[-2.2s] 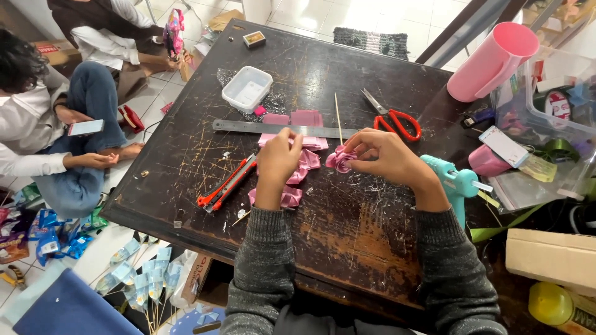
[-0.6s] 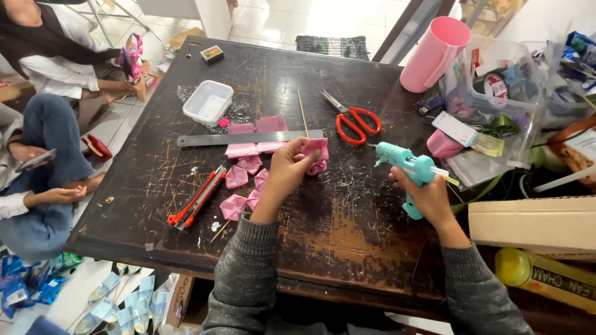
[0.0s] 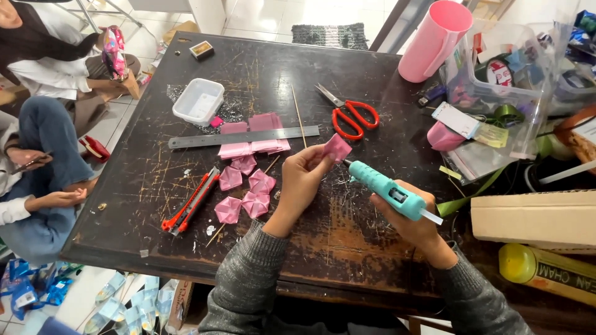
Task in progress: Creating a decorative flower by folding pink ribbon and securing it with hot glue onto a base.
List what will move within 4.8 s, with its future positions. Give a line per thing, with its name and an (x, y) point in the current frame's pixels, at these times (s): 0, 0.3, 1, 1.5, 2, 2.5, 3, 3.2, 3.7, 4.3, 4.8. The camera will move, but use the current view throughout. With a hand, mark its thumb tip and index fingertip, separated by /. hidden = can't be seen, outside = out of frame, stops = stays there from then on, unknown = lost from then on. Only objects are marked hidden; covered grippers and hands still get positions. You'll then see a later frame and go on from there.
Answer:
pink ribbon rose on a wooden skewer: (308, 160) (308, 160) (308, 160) (308, 160) (308, 160) (308, 160) (308, 160) (308, 160) (308, 160) (324, 133) (321, 135)
teal hot glue gun: (389, 191) (389, 191) (394, 186) (396, 186) (393, 189) (397, 185) (414, 165) (406, 164) (421, 162) stops
folded pink ribbon petal: (337, 148) (337, 149) (339, 151) (346, 159) (348, 161) (348, 161) (298, 132) (273, 130) (266, 132) (290, 134) (294, 136)
left hand: (336, 156)/(335, 146) (335, 158)/(335, 149) (337, 160)/(336, 152) (342, 169)/(344, 160) (347, 170)/(350, 161) (346, 168)/(350, 158) (299, 144)/(292, 127) (277, 136)/(274, 125) (268, 139)/(263, 122) (288, 141)/(286, 124) (293, 145)/(291, 127)
right hand: (371, 194)/(382, 203) (374, 193)/(388, 203) (378, 188)/(395, 205) (379, 186)/(397, 206) (376, 191)/(392, 208) (379, 187)/(398, 205) (394, 165)/(400, 177) (410, 159)/(434, 151) (306, 188)/(293, 153) (320, 139)/(314, 122) (318, 138)/(314, 123)

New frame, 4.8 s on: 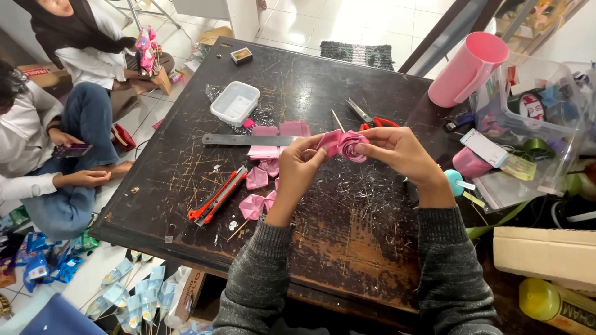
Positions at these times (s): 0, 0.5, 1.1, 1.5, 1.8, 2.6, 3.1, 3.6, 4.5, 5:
pink ribbon rose on a wooden skewer: (353, 146) (350, 147) (349, 149) (347, 150) (346, 149) (341, 149) (337, 146) (345, 150) stops
left hand: (327, 152)/(327, 135) (330, 151)/(329, 133) (333, 150)/(334, 133) (333, 152)/(340, 135) (332, 154)/(339, 137) (319, 145)/(345, 131) (308, 139)/(338, 133) (315, 140)/(343, 130) stops
right hand: (355, 148)/(351, 133) (353, 150)/(351, 137) (352, 152)/(350, 139) (349, 152)/(346, 140) (349, 153)/(347, 140) (345, 153)/(346, 144) (360, 131)/(356, 120) (345, 159)/(338, 135) (354, 152)/(351, 130) (349, 156)/(346, 134)

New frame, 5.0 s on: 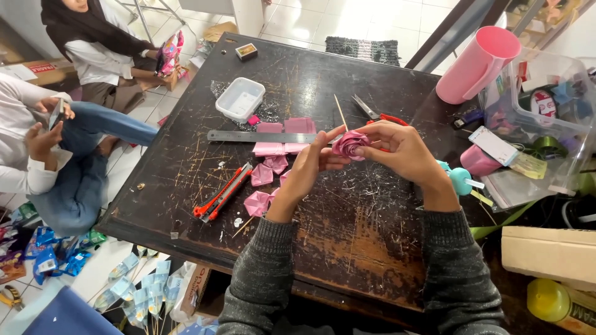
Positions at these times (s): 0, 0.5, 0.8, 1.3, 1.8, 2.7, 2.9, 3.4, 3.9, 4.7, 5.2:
pink ribbon rose on a wooden skewer: (352, 145) (345, 160) (333, 174) (340, 182) stops
teal hot glue gun: (458, 181) (458, 181) (458, 181) (458, 181) (444, 184) (429, 209) (425, 210) (430, 208) (431, 207) stops
folded pink ribbon petal: (284, 178) (284, 178) (284, 178) (312, 166) (370, 162) (380, 158) (384, 161) (387, 162) (389, 163) (400, 176) (399, 174)
left hand: (319, 133)/(345, 128) (307, 129)/(333, 125) (289, 170)/(285, 167) (306, 162)/(314, 160) (359, 163)/(366, 149) (374, 168)/(366, 155) (377, 170)/(369, 159) (379, 171)/(370, 161) (380, 172)/(371, 161) (392, 184)/(388, 170) (390, 181)/(386, 167)
right hand: (355, 153)/(353, 131) (349, 166)/(342, 145) (337, 182)/(333, 163) (359, 194)/(356, 170) (425, 191)/(440, 190) (411, 209)/(419, 211) (412, 209)/(420, 214) (415, 207)/(424, 213) (416, 206)/(426, 214) (421, 205)/(431, 215) (419, 205)/(430, 216)

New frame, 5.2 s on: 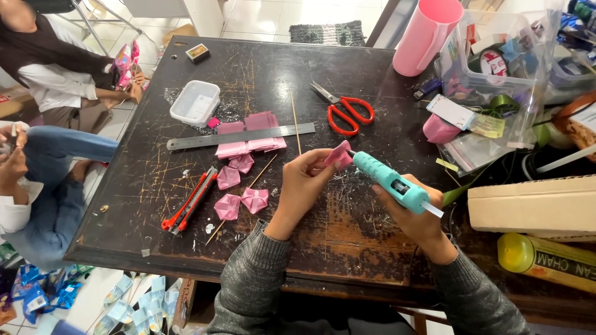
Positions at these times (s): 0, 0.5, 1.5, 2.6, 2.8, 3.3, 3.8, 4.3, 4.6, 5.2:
pink ribbon rose on a wooden skewer: (304, 172) (304, 172) (305, 142) (311, 130) (310, 132) (309, 133) (308, 136) (306, 137) (305, 138) (301, 137)
teal hot glue gun: (392, 182) (401, 163) stops
folded pink ribbon petal: (340, 156) (284, 132) (267, 127) (283, 134) (286, 135) (289, 138) (292, 140) hidden hidden hidden
left hand: (344, 164)/(339, 150) (286, 138)/(286, 132) (265, 136)/(260, 125) (280, 144)/(274, 128) (285, 144)/(279, 127) (290, 143)/(287, 126) (294, 144)/(292, 128) (293, 145)/(292, 131) (290, 147)/(297, 130) (276, 136)/(296, 125)
right hand: (375, 184)/(388, 192) (385, 162)/(405, 178) (301, 154)/(294, 132) (305, 136)/(302, 124) (307, 136)/(304, 125) (306, 138)/(304, 125) (304, 141)/(301, 128) (305, 144)/(304, 133) (304, 145)/(301, 133) (299, 143)/(302, 133)

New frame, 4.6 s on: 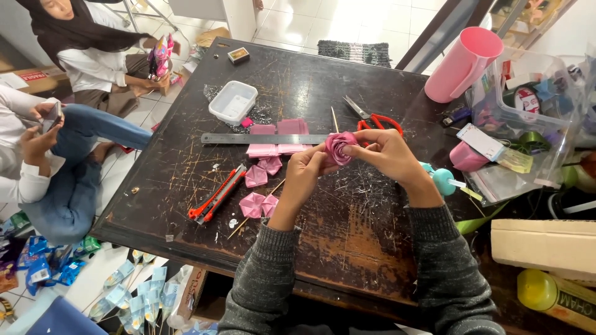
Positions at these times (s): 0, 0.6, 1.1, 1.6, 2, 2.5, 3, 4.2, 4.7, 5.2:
pink ribbon rose on a wooden skewer: (341, 148) (337, 146) (333, 149) (334, 148) (330, 150) (332, 154) (337, 158) (338, 154) (335, 172) (342, 174)
folded pink ribbon petal: (270, 165) (270, 165) (270, 165) (270, 165) (270, 165) (270, 165) (270, 165) (270, 165) (270, 165) (282, 162)
left hand: (328, 154)/(336, 139) (318, 142)/(335, 134) (313, 138)/(338, 132) (309, 137)/(335, 133) (313, 144)/(328, 137) (317, 140)/(336, 143) (308, 137)/(335, 136) (318, 149)/(312, 141) (272, 178)/(255, 164) (291, 168)/(273, 161)
right hand: (344, 154)/(342, 143) (339, 151)/(342, 143) (334, 156)/(336, 146) (332, 154)/(339, 139) (338, 153)/(336, 139) (337, 157)/(334, 134) (338, 167)/(333, 142) (334, 166)/(333, 141) (334, 183)/(333, 162) (350, 184)/(345, 157)

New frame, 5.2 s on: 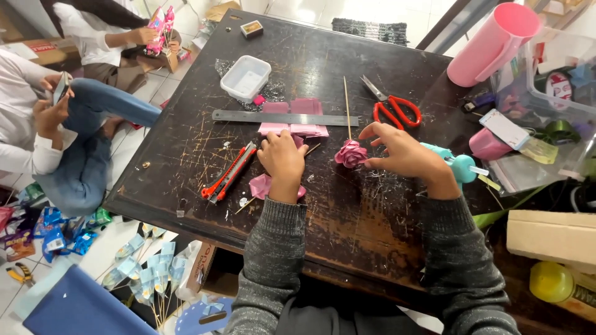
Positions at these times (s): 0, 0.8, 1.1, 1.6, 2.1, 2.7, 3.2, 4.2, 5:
teal hot glue gun: (458, 167) (452, 173) (458, 169) (430, 191) (428, 190) (435, 187) (437, 185) (442, 185) (456, 163)
folded pink ribbon petal: (296, 141) (371, 138) (382, 135) (392, 134) (394, 138) (395, 139) (400, 143) (408, 150) (352, 125)
left hand: (304, 148)/(286, 140) (361, 143)/(359, 136) (371, 142)/(368, 138) (380, 145)/(368, 132) (383, 150)/(375, 137) (384, 151)/(377, 139) (389, 157)/(386, 145) (390, 161)/(390, 152) (342, 129)/(342, 117)
right hand: (367, 166)/(362, 138) (432, 183)/(447, 173) (436, 164)/(433, 171) (411, 192)/(421, 195) (413, 190)/(424, 195) (420, 186)/(430, 198) (421, 185)/(432, 197) (426, 183)/(437, 201) (438, 163)/(454, 175)

